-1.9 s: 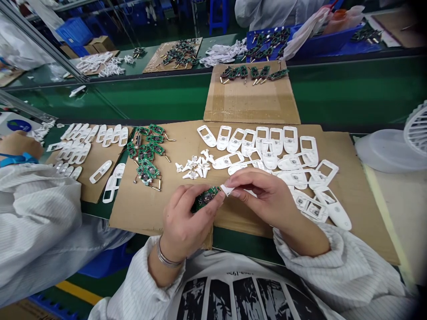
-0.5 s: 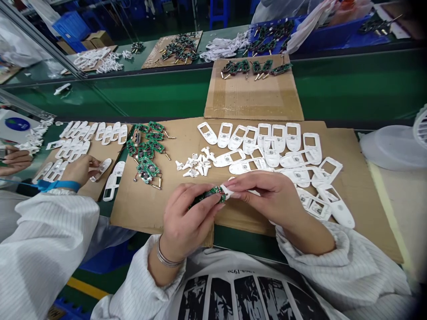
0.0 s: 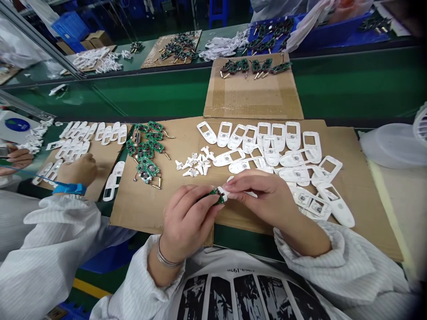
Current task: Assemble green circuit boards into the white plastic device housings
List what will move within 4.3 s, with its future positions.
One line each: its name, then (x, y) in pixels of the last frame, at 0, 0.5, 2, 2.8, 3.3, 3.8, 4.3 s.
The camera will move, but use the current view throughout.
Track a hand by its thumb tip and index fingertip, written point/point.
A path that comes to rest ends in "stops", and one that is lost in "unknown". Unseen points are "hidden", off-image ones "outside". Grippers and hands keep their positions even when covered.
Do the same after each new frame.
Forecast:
green circuit board: (212, 196) (211, 198) (313, 145) (248, 186) (215, 212) (218, 203) (215, 204)
small white plastic tip: (224, 193) (227, 193) hidden (288, 181) (238, 203) (232, 197) (231, 199)
white plastic housing: (228, 157) (228, 157) (235, 155) (233, 168) (211, 214) (216, 202) (226, 199)
left hand: (215, 206)/(218, 200) (219, 203)/(217, 194) (225, 160)/(226, 154) (229, 185)/(235, 164) (215, 199)/(229, 204) (225, 202)/(229, 199) (220, 208)/(227, 192)
right hand: (228, 193)/(227, 195) (223, 193)/(214, 187) (337, 151)/(311, 142) (268, 189)/(263, 174) (234, 216)/(223, 202) (233, 205)/(222, 194) (224, 208)/(225, 191)

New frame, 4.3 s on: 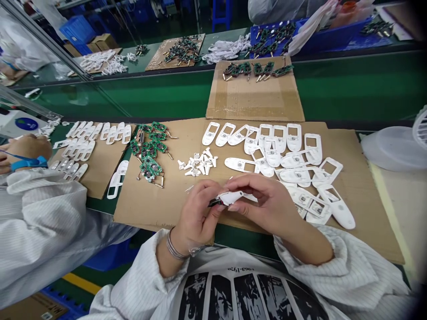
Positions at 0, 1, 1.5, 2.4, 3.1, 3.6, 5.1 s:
green circuit board: (216, 202) (218, 183) (230, 185) hidden (217, 183) (215, 179) (221, 179)
small white plastic tip: (232, 197) (203, 169) (216, 184) (229, 203) (203, 168) (205, 164) (212, 163)
white plastic housing: (227, 197) (216, 185) (222, 184) (230, 200) (217, 185) (215, 181) (222, 187)
left hand: (220, 206)/(228, 191) (206, 172)/(206, 174) (220, 188)/(217, 179) (235, 207)/(232, 197) (212, 171)/(207, 171) (218, 186)/(201, 167) (220, 182)/(225, 163)
right hand: (225, 206)/(226, 190) (218, 192)/(219, 185) (224, 188)/(225, 183) (231, 203)/(236, 200) (219, 192)/(221, 190) (217, 197)/(222, 189) (238, 177)/(237, 183)

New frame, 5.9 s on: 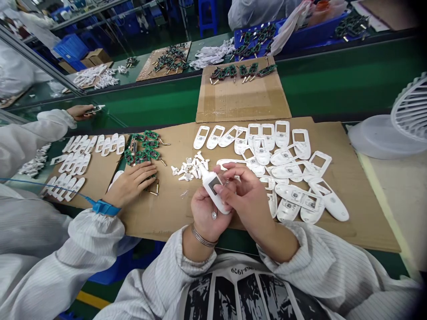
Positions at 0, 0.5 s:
right hand: (216, 187)/(224, 179) (208, 196)/(220, 175)

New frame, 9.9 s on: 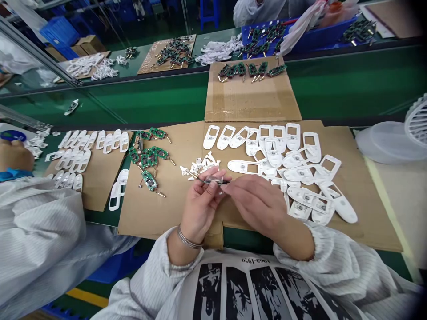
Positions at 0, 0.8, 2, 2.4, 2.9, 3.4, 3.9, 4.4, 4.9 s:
green circuit board: (215, 181) (226, 194) (224, 188) (230, 167) (197, 184) (189, 193) (202, 211) (222, 217) (223, 204)
small white plastic tip: hidden hidden hidden hidden hidden hidden (235, 183) (250, 191) (252, 193)
left hand: (217, 181)/(216, 167) (225, 202)/(224, 185) (222, 182)/(221, 176) (235, 177)/(235, 162) (195, 178)/(197, 170) (185, 186)/(189, 179) (198, 199)/(211, 189) (223, 207)/(234, 199) (230, 210)/(236, 193)
right hand: (231, 195)/(222, 191) (231, 191)/(236, 192) (281, 186)/(270, 190) (218, 204)/(218, 206) (247, 187)/(247, 188) (214, 173)/(215, 172) (232, 186)/(231, 174) (250, 193)/(243, 184) (251, 193)/(245, 190)

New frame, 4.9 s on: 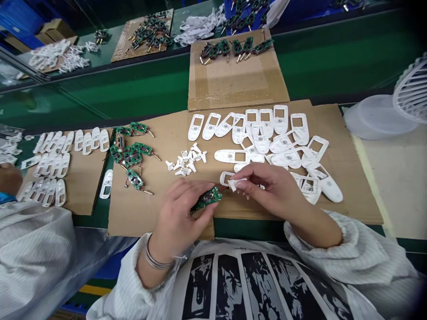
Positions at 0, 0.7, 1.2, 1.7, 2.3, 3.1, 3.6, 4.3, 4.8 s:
green circuit board: (207, 198) (208, 190) (214, 195) (207, 197) (219, 201) (219, 207) (214, 214) (286, 156) (233, 181)
small white plastic tip: (236, 184) (231, 184) (231, 187) (230, 189) (231, 193) (235, 200) (233, 207) (320, 159) (261, 183)
white plastic housing: (235, 180) (235, 180) (235, 180) (235, 180) (235, 180) (235, 180) (235, 180) (241, 183) (221, 188)
left hand: (215, 203)/(220, 186) (212, 201)/(222, 191) (211, 204)/(222, 187) (211, 204)/(227, 195) (218, 208)/(224, 196) (221, 212)/(224, 198) (224, 218)/(220, 202) (232, 186)/(234, 173) (220, 194)/(205, 166)
right hand: (236, 184)/(230, 182) (230, 182)/(228, 179) (232, 186)/(227, 185) (233, 190)/(229, 188) (233, 195)/(230, 193) (232, 203)/(223, 195) (226, 210)/(218, 201) (300, 165)/(299, 146) (246, 188)/(243, 174)

